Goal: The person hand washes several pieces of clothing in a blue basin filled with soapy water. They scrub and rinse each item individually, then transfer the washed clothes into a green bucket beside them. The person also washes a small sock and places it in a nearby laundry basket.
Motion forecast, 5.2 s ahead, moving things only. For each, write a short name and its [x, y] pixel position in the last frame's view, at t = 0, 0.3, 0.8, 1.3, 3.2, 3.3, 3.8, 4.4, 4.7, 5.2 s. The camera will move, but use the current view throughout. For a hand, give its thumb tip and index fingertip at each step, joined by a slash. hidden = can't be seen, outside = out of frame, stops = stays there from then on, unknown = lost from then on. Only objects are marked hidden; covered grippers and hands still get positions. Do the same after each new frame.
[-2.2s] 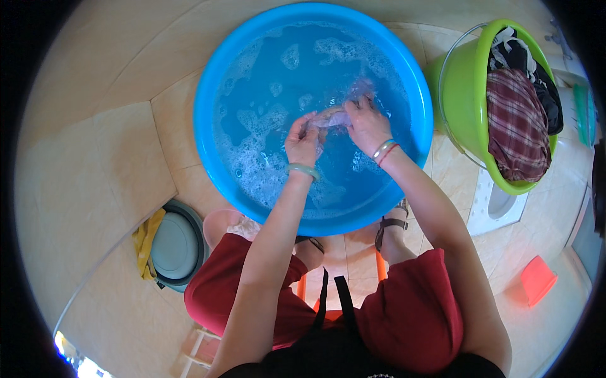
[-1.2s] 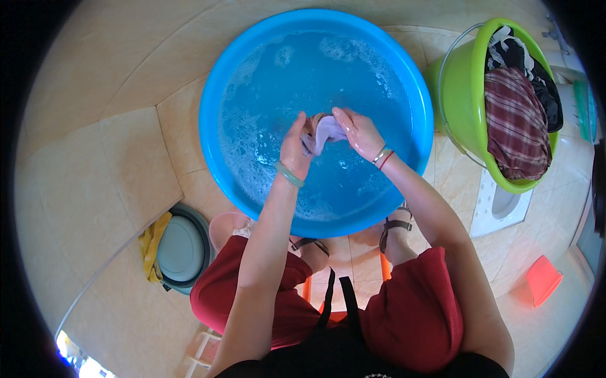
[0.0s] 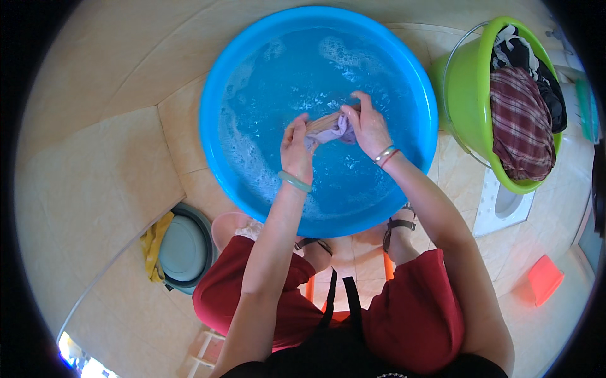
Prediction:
small lilac and beige socks: [329, 129] [324, 138] [325, 134] [325, 129] [326, 156] [328, 154] [325, 132] [320, 150] [306, 157] [296, 148]
left hand: [296, 121]/[303, 117] [307, 123]/[316, 119] [297, 122]/[314, 128] [298, 128]/[301, 119] [299, 123]/[313, 125] [304, 122]/[315, 125] [307, 132]/[316, 123] [305, 145]/[315, 131] [295, 151]/[302, 145] [285, 142]/[304, 134]
right hand: [342, 111]/[348, 106] [333, 129]/[335, 121] [274, 174]/[289, 169] [339, 116]/[346, 111] [309, 126]/[319, 129] [315, 117]/[324, 121] [332, 134]/[330, 129] [313, 118]/[314, 106] [315, 115]/[313, 89] [295, 152]/[292, 137]

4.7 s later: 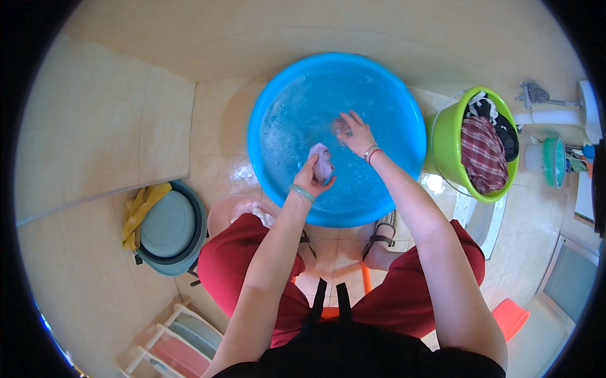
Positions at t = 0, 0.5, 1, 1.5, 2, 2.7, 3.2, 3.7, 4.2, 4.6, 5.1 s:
small lilac and beige socks: [322, 163] [330, 146] [357, 151] [378, 100] hidden hidden hidden [343, 125] [201, 178] [128, 332] outside
left hand: [316, 156]/[321, 155] [325, 138]/[336, 139] [344, 128]/[358, 126] [399, 93]/[356, 67] [404, 85]/[397, 85] [377, 93]/[379, 104] [362, 103]/[366, 113] [311, 90]/[339, 91] [150, 182]/[170, 145] [117, 332]/[111, 314] outside
right hand: [339, 133]/[341, 115] [331, 146]/[327, 139] [357, 125]/[352, 121] [390, 97]/[388, 85] [383, 81]/[375, 92] [364, 97]/[353, 102] [355, 112]/[347, 114] [360, 92]/[338, 94] [231, 144]/[189, 143] [119, 321]/[111, 311] outside

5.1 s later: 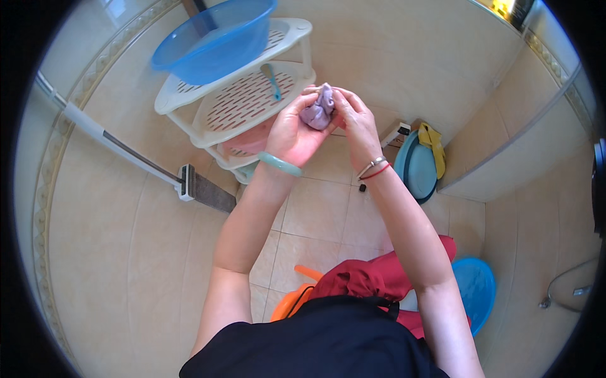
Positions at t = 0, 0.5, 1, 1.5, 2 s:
small lilac and beige socks: [319, 109] [198, 50] [192, 31] [237, 32] [307, 46]
left hand: [312, 94]/[317, 86] [194, 41]/[202, 32] [189, 16]/[200, 15] [200, 15]/[227, 4] [493, 140]/[513, 152]
right hand: [336, 93]/[327, 92] [246, 19]/[241, 30] outside/[220, 15] outside/[270, 7] [530, 221]/[528, 188]

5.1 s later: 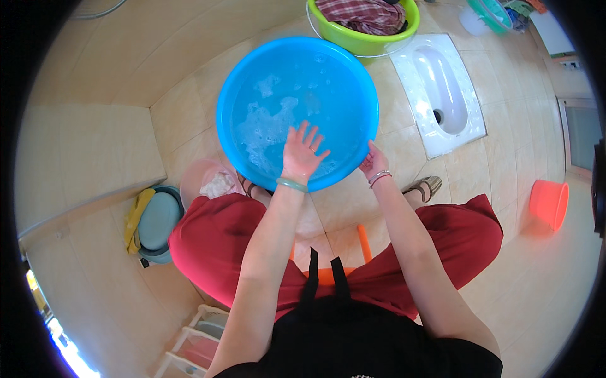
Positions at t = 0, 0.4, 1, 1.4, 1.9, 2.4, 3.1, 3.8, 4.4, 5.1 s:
large blue plastic basin: [297, 113] [329, 131] [359, 141] [360, 141] [360, 141] [360, 141] [353, 140] [349, 141] [371, 140] [385, 138]
left hand: [292, 127]/[306, 121] [326, 123]/[339, 120] [356, 128]/[366, 128] [362, 128]/[361, 126] [369, 121]/[379, 121] [362, 111]/[369, 111] [289, 117]/[282, 114] [261, 127]/[257, 127] [290, 150]/[296, 156] [322, 171]/[318, 180]
right hand: [370, 139]/[362, 143] [402, 152]/[392, 157] [438, 155]/[419, 159] [444, 156]/[437, 156] [446, 154]/[420, 140] [428, 121]/[404, 121] [412, 166]/[420, 170] [409, 177]/[409, 186] [434, 144]/[436, 151] [445, 126]/[447, 128]

